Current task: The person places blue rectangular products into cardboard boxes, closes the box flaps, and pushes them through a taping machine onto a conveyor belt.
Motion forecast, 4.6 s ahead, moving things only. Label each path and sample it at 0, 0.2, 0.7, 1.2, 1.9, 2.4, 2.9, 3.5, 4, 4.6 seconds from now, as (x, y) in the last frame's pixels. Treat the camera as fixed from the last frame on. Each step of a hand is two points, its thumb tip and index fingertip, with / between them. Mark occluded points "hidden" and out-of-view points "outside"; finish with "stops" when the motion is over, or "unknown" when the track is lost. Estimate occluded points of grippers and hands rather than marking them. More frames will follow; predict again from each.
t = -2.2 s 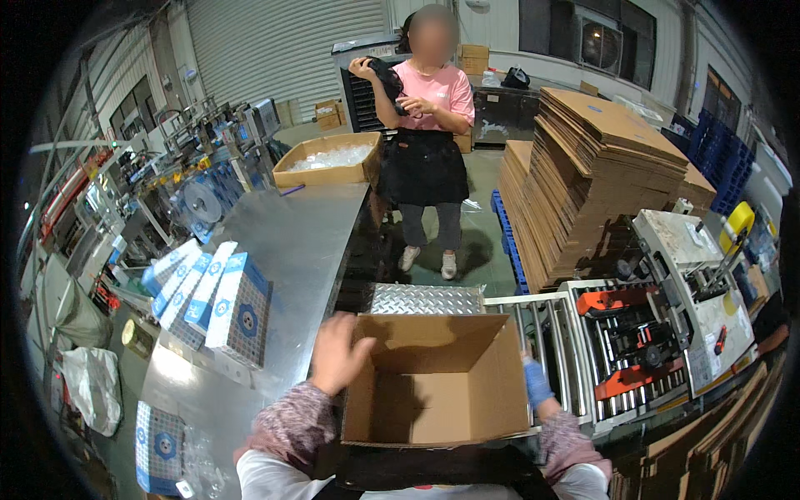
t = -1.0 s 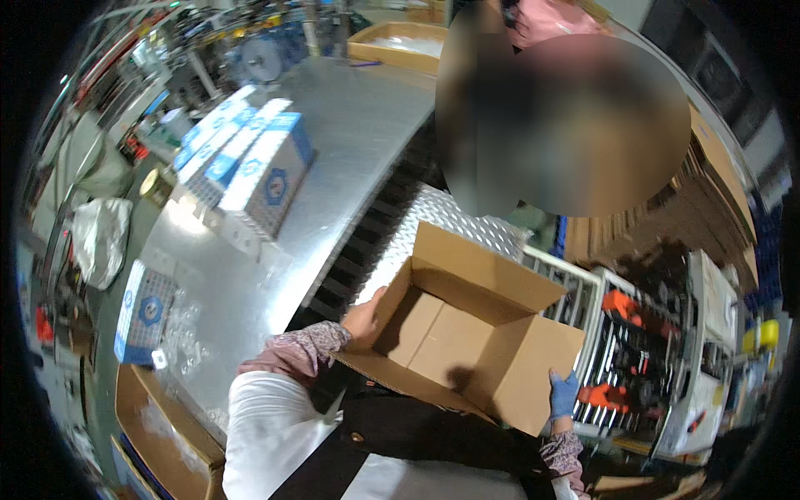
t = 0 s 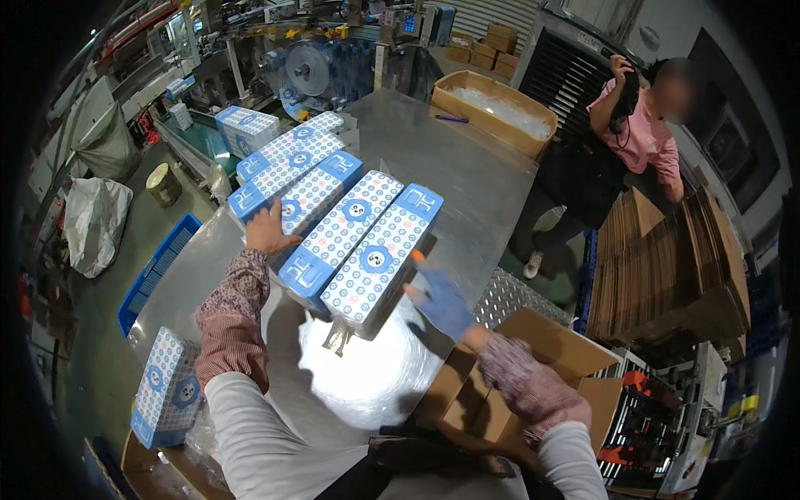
three blue and white tissue packs: (344, 237) (369, 250) (398, 299) (673, 381) (503, 411) (490, 401) stops
small clear plastic hooks: hidden hidden hidden hidden hidden (245, 436) (229, 402) (376, 392) (547, 372) (519, 411)
left hand: (297, 241)/(275, 197) (316, 275)/(292, 231) (316, 304)/(326, 305) (489, 394)/(508, 294) (474, 414)/(481, 384) (469, 369)/(472, 349) (234, 399)/(219, 384) (339, 360)/(347, 356) (499, 410)/(498, 375) (226, 379)/(217, 372)
right hand: (408, 292)/(418, 257) (385, 292)/(396, 263) (431, 313)/(423, 291) (572, 446)/(556, 405) (500, 416)/(506, 393) (482, 431)/(481, 426) (480, 426)/(482, 421) (492, 395)/(485, 389) (542, 371)/(537, 373) (524, 405)/(519, 401)

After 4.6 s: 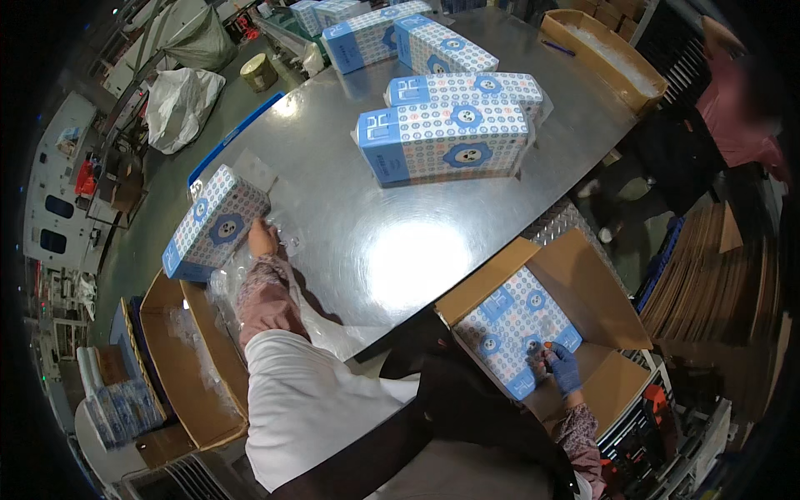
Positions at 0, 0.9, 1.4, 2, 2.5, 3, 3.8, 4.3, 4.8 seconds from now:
brown cardboard box: (548, 331) (548, 331) (548, 331) (548, 331) (548, 331) (548, 331) (548, 331) (558, 363) (592, 378)
three blue and white tissue packs: (450, 122) (472, 127) (468, 133) (432, 152) (444, 182) (623, 322) (544, 359) (612, 389) (612, 389)
left hand: (272, 227)/(266, 220) (447, 87)/(417, 75) (435, 127)/(428, 116) (377, 190)/(371, 145) (380, 168)/(393, 177) (467, 246)/(571, 175) (540, 289)/(549, 268) (512, 292)/(504, 263) (547, 395)/(569, 367)
right hand: (548, 351)/(545, 345) (538, 313)/(549, 291) (464, 170)/(490, 156) (463, 201)/(475, 176) (492, 219)/(496, 205) (510, 378)/(510, 348) (560, 321)/(573, 307) (601, 428)/(601, 430) (577, 393)/(577, 390)

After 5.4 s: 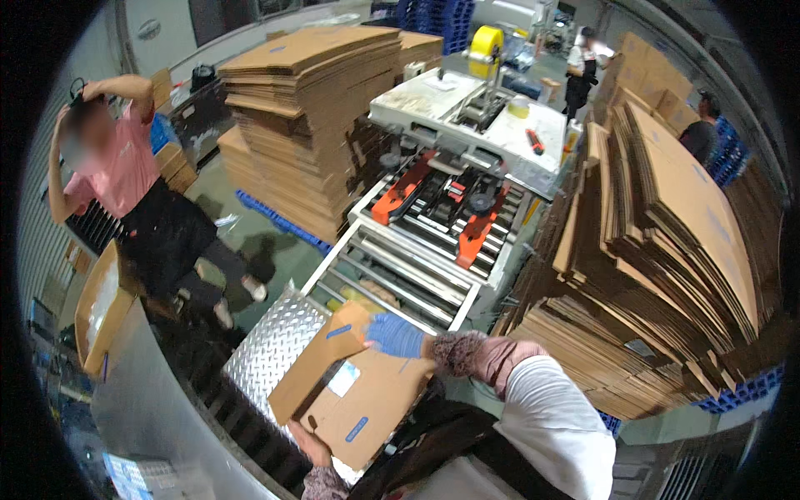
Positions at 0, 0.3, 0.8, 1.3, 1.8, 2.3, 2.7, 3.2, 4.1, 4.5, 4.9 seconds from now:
brown cardboard box: (354, 387) (355, 382) (358, 384) (366, 360) (415, 211) (453, 192) (470, 208) hidden hidden hidden hidden
brown cardboard box: hidden hidden hidden hidden (696, 217) (696, 217) (696, 217) (621, 253) (345, 412) (315, 412) (309, 436)
left hand: (293, 420)/(290, 408) (306, 412)/(289, 403) (323, 413)/(297, 409) (325, 409)/(302, 407) (369, 240)/(349, 238) (428, 274)/(421, 271) (373, 443)/(367, 439) (364, 397)/(353, 374) (207, 457)/(182, 471) (280, 461)/(244, 450) (313, 481)/(291, 461)
right hand: (369, 344)/(367, 336) (305, 336)/(306, 331) (363, 356)/(350, 342) (385, 313)/(392, 309) (423, 182)/(419, 173) (430, 220)/(426, 199) (602, 229)/(623, 208) (557, 479)/(570, 469) (357, 371)/(363, 363) (322, 387)/(291, 362) (245, 416)/(239, 397)

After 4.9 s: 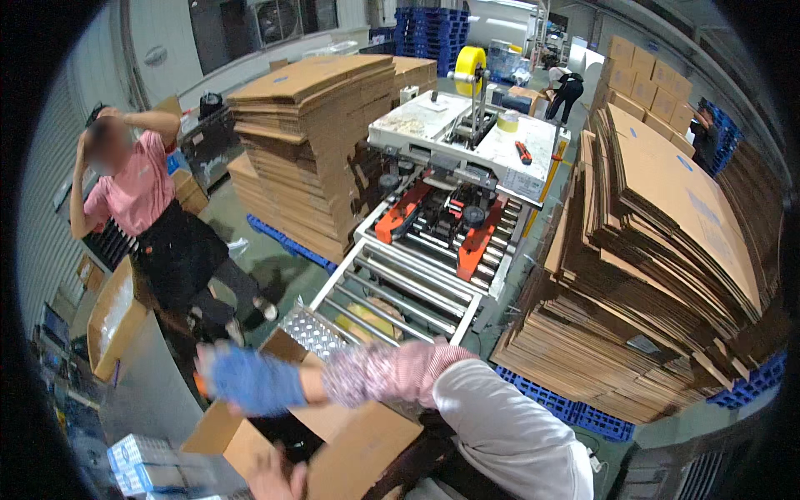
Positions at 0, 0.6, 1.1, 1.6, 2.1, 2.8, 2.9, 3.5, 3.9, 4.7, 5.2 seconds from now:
brown cardboard box: (306, 431) (356, 362) (340, 405) (365, 395) (355, 397) (326, 422) stops
three blue and white tissue packs: hidden outside outside outside outside outside outside outside outside outside (331, 436)
left hand: (311, 477)/(290, 458) (307, 454)/(309, 455) (284, 441)/(249, 427) (321, 464)/(307, 465) (281, 414)/(262, 420) outside outside outside outside outside (317, 426)/(313, 402)
right hand: (245, 407)/(239, 389) (392, 288)/(390, 284) (366, 311)/(359, 329) (410, 322)/(405, 316) (416, 323)/(409, 314) (322, 352)/(306, 326) (253, 397)/(230, 379) outside/(180, 493) outside/(223, 484) outside/(193, 470) (366, 460)/(354, 457)

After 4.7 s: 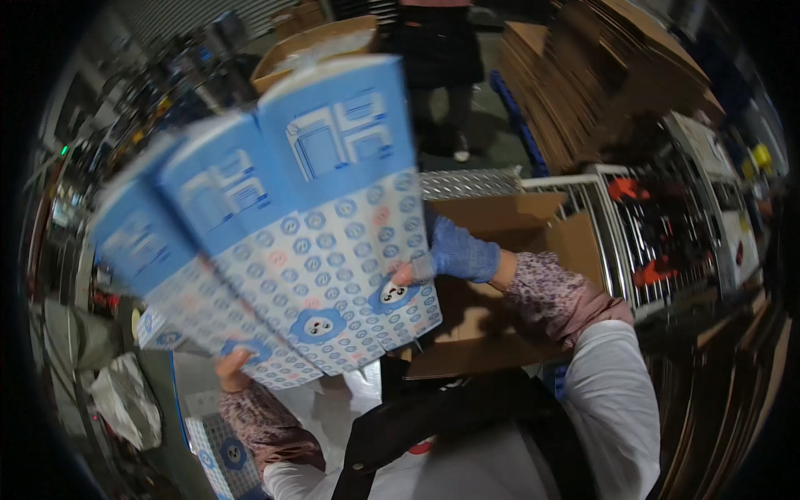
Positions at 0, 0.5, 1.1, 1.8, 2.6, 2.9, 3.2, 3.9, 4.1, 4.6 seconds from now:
three blue and white tissue packs: (285, 237) (504, 292) (491, 294) (478, 296) stops
small clear plastic hooks: hidden hidden hidden (308, 468) (263, 454) (444, 295) (523, 254) hidden hidden hidden
left hand: (242, 348)/(250, 328) (503, 274)/(505, 252) (477, 315)/(465, 281) (377, 487)/outside (271, 464)/(251, 458) (440, 302)/(433, 288) (481, 277)/(474, 275) (439, 313)/(439, 308) (454, 315)/(446, 304) (362, 250)/(361, 233)
right hand: (396, 284)/(376, 210) (517, 337)/(500, 325) (499, 297)/(489, 276) (501, 321)/(500, 312) (490, 317)/(492, 312) (455, 304)/(441, 286) (522, 252)/(517, 253) (516, 338)/(510, 335) (525, 336)/(521, 331) (530, 311)/(520, 306)

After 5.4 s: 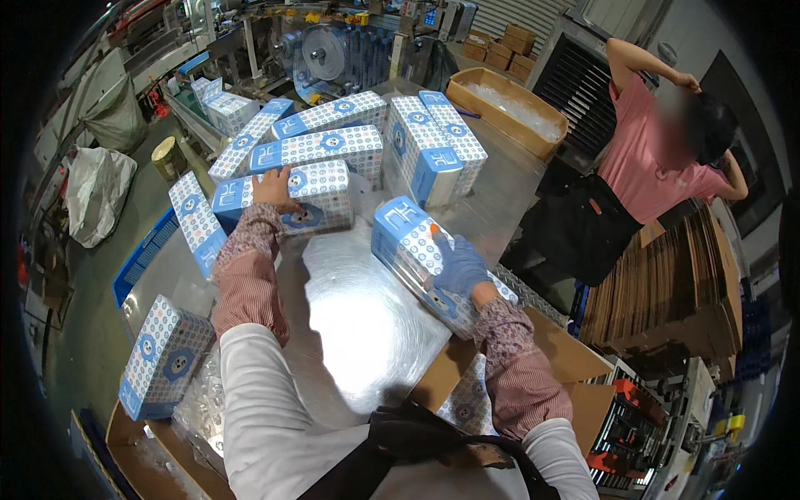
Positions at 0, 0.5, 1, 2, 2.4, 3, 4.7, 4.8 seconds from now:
brown cardboard box: (525, 381) (525, 381) (525, 381) (525, 381) (525, 381) (528, 400) (598, 405) (604, 403)
blue and white tissue pack: (431, 262) (522, 345) (493, 430) (469, 422) (469, 422) (469, 422) hidden hidden
blue and white tissue pack: (285, 200) (320, 239) (526, 391) (496, 396) (491, 390) (491, 390) hidden hidden
blue and white tissue pack: (319, 152) (319, 152) (319, 152) (533, 296) (525, 366) (525, 364) hidden hidden
left hand: (301, 209)/(289, 165) (311, 245)/(302, 209) (517, 404)/(535, 379) (500, 334)/(505, 257) (525, 382)/(551, 368) (478, 333)/(469, 327) (580, 390)/(576, 376) (589, 389)/(585, 375)
right hand: (427, 282)/(438, 230) (561, 418)/(593, 361) (515, 431)/(513, 418) (487, 397)/(488, 376) (511, 404)/(511, 393) (589, 435)/(587, 438) (637, 399)/(638, 401) (642, 400)/(645, 401)

